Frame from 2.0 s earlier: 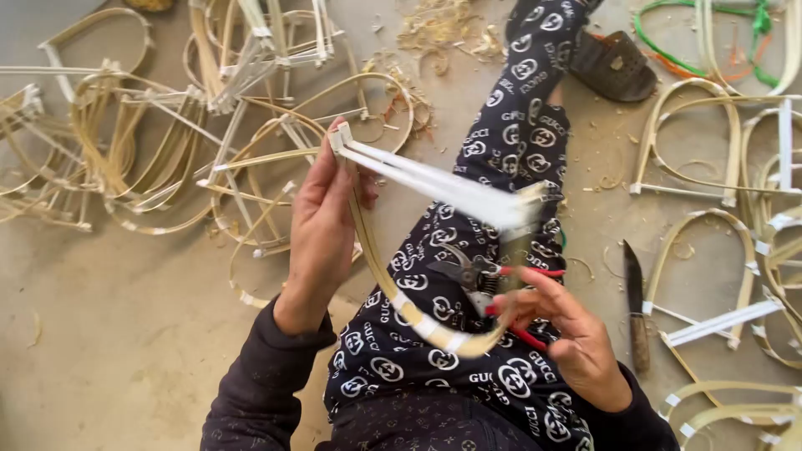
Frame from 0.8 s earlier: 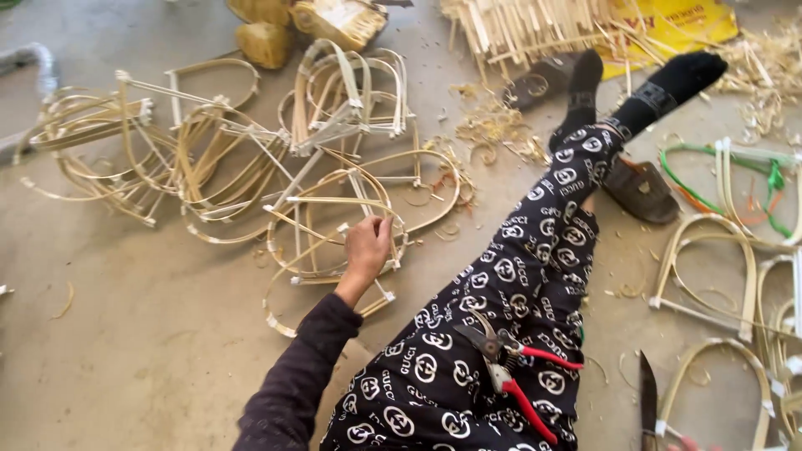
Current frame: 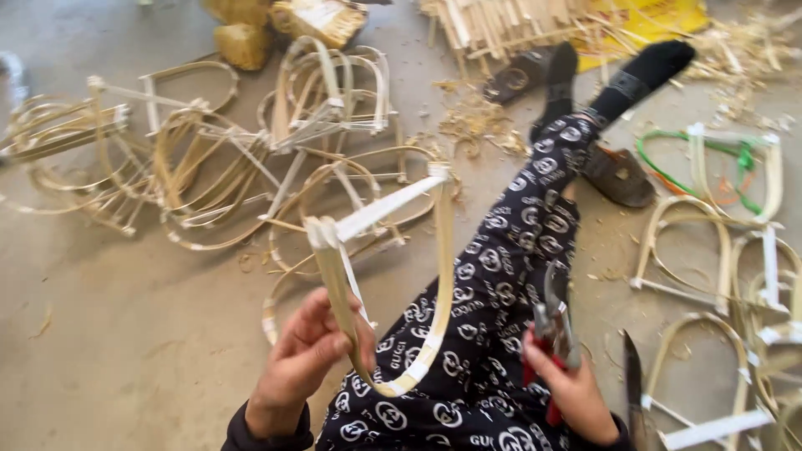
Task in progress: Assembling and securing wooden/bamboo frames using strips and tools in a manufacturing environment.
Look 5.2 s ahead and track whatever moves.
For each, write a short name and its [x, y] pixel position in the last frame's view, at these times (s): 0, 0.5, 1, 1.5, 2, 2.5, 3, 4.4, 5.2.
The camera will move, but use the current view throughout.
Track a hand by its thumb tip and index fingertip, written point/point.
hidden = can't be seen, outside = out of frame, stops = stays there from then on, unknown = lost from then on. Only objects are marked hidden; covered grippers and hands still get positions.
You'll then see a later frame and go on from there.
U-shaped bamboo frame with white crossbar: [382, 276] [525, 332] [534, 377] [553, 330] [521, 378] [548, 376] [482, 216] [653, 246] [572, 309]
red-handled pruning shears: [554, 332] [554, 327] [676, 380] [580, 346] [546, 339] [792, 409] [493, 362] stops
green-handled scissors: [592, 312] [592, 312] [592, 312] [592, 312] [592, 312] [592, 312] [592, 312] [596, 330] [585, 363]
left hand: [342, 335]/[358, 298] [522, 303]/[538, 277] [517, 324]/[537, 318] [460, 254]/[471, 216] [496, 372]/[523, 356] [520, 336]/[537, 338] [412, 202]/[416, 178] [535, 306]/[517, 246] [467, 277]/[466, 246]
right hand: [527, 352]/[530, 325] [517, 333]/[522, 316] [647, 358]/[692, 330] [561, 366]/[570, 320] [528, 346]/[525, 321] [693, 358]/[742, 331] [577, 361]/[596, 324] [603, 352]/[624, 321] [622, 355]/[610, 339]

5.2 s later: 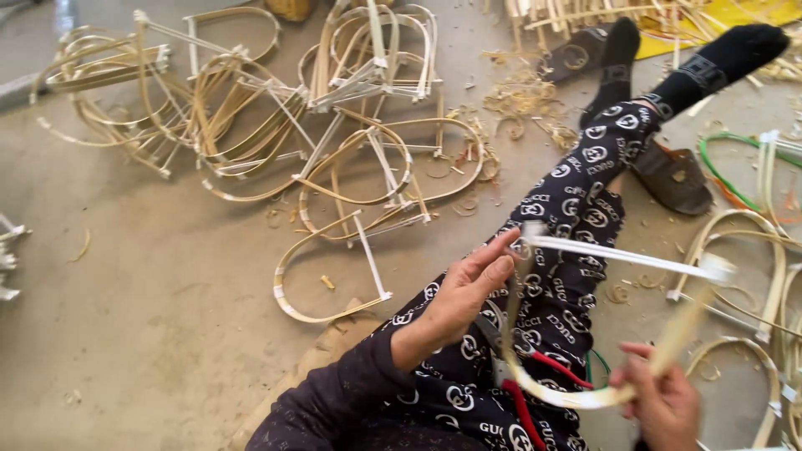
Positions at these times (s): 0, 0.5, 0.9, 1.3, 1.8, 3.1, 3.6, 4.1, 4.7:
U-shaped bamboo frame with white crossbar: [332, 269] [332, 271] [352, 267] [461, 364] [448, 313] [506, 375] [542, 304] [604, 338] [708, 395]
U-shaped bamboo frame with white crossbar: [357, 175] [357, 175] [357, 175] [357, 175] [357, 175] [357, 175] [357, 175] [372, 162] [427, 342]
red-handled pruning shears: [508, 355] [508, 355] [578, 368] outside [744, 379] [572, 355] [500, 338] [500, 338] [559, 342]
left hand: [501, 261]/[504, 229] [346, 224]/[350, 217] [378, 211]/[387, 190] [514, 314]/[533, 313] [477, 227]/[491, 212] [520, 316]/[538, 314] [430, 217]/[425, 196] [350, 196]/[350, 191] [460, 333]/[476, 326]
right hand: [649, 370]/[638, 351] [573, 417]/[580, 410] unknown

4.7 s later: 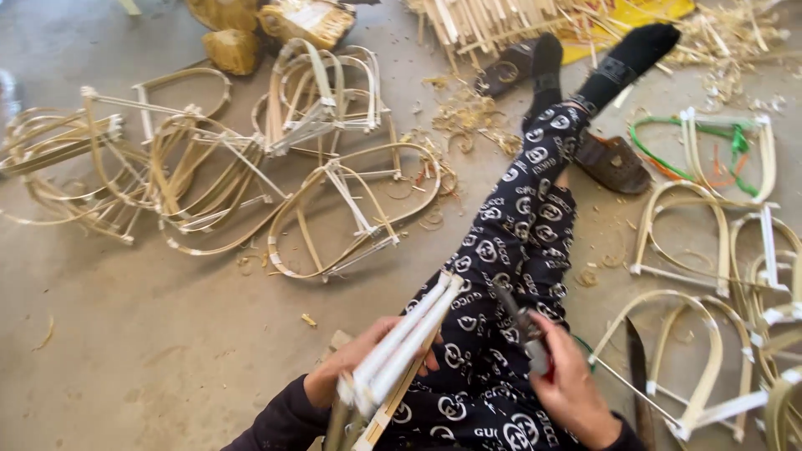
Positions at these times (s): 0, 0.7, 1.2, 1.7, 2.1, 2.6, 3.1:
U-shaped bamboo frame with white crossbar: [395, 363] [445, 385] [486, 389] [501, 370] [480, 373] [458, 385] [426, 345]
red-handled pruning shears: [529, 336] [536, 345] [553, 319] [598, 341] [542, 346] [516, 368] [525, 334]
left hand: [424, 347]/[439, 338] [437, 357]/[455, 352] [448, 365]/[477, 337] [502, 323]/[522, 314] [493, 332]/[511, 324] [487, 349]/[507, 349] [448, 297]/[462, 283]
right hand: [532, 367]/[534, 314] [549, 360]/[556, 311] [523, 337]/[528, 308] [579, 354]/[602, 314] [550, 362]/[553, 310] [533, 382]/[533, 327] [523, 348]/[528, 332]

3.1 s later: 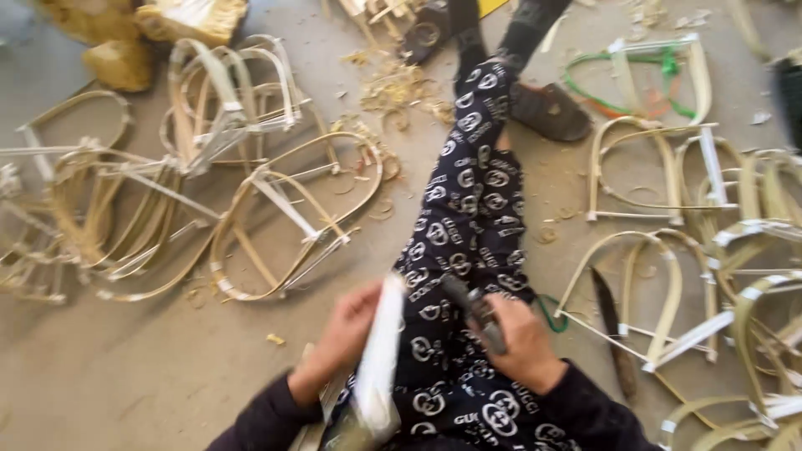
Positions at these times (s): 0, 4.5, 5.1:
U-shaped bamboo frame with white crossbar: [378, 363] [334, 265] [425, 322]
red-handled pruning shears: [482, 313] [432, 331] [432, 331]
dark-bladed knife with wooden handle: [613, 332] hidden [528, 407]
left hand: [389, 308]/[400, 289] [341, 309]/[350, 300] [387, 340]/[409, 329]
right hand: [478, 335]/[480, 317] [579, 318]/[552, 320] [526, 406]/[518, 395]

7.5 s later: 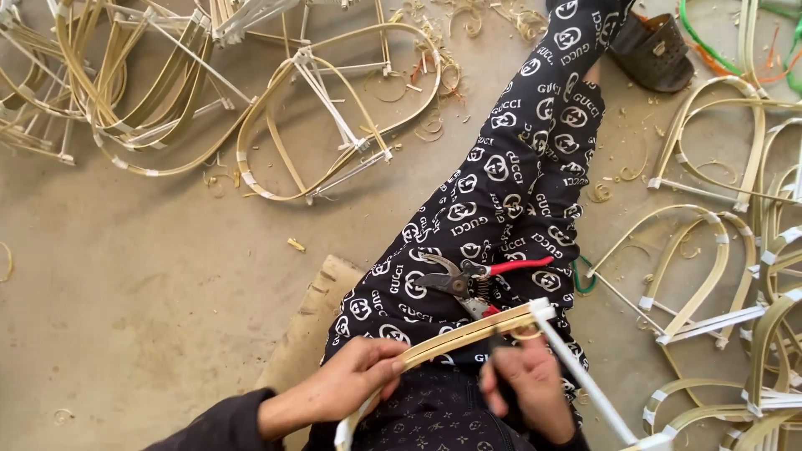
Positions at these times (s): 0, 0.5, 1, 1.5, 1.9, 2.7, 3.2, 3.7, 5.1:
U-shaped bamboo frame with white crossbar: [482, 382] [482, 384] [486, 373] [471, 384] [476, 378] [440, 397] [415, 409] [442, 392] [425, 246]
dark-bladed knife with wooden handle: [504, 370] [451, 378] [445, 371] [464, 369] [456, 372] [465, 376] [461, 382] [466, 359] hidden
left hand: [403, 362]/[415, 371] [412, 365]/[436, 367] [409, 358]/[428, 359] [382, 383]/[407, 377] [395, 373]/[414, 376] [417, 360]/[440, 364] [378, 387]/[405, 386] [393, 360]/[417, 361] [463, 288]/[473, 293]
right hand: [497, 351]/[494, 322] [455, 378]/[452, 351] [445, 372]/[443, 332] [481, 367]/[474, 362] [458, 372]/[454, 334] [465, 378]/[462, 403] [468, 382]/[457, 365] [468, 358]/[462, 317] [534, 259]/[539, 215]

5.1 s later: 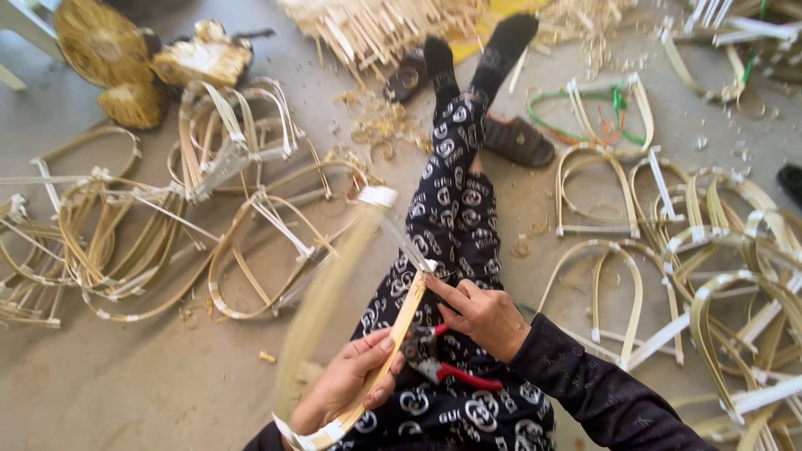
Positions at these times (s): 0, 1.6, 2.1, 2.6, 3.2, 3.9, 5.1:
U-shaped bamboo frame with white crossbar: [353, 319] hidden hidden [364, 292] [445, 354] [478, 411] [500, 409]
dark-bladed knife with wooden handle: hidden hidden hidden [439, 348] [425, 384] [405, 435] [442, 416]

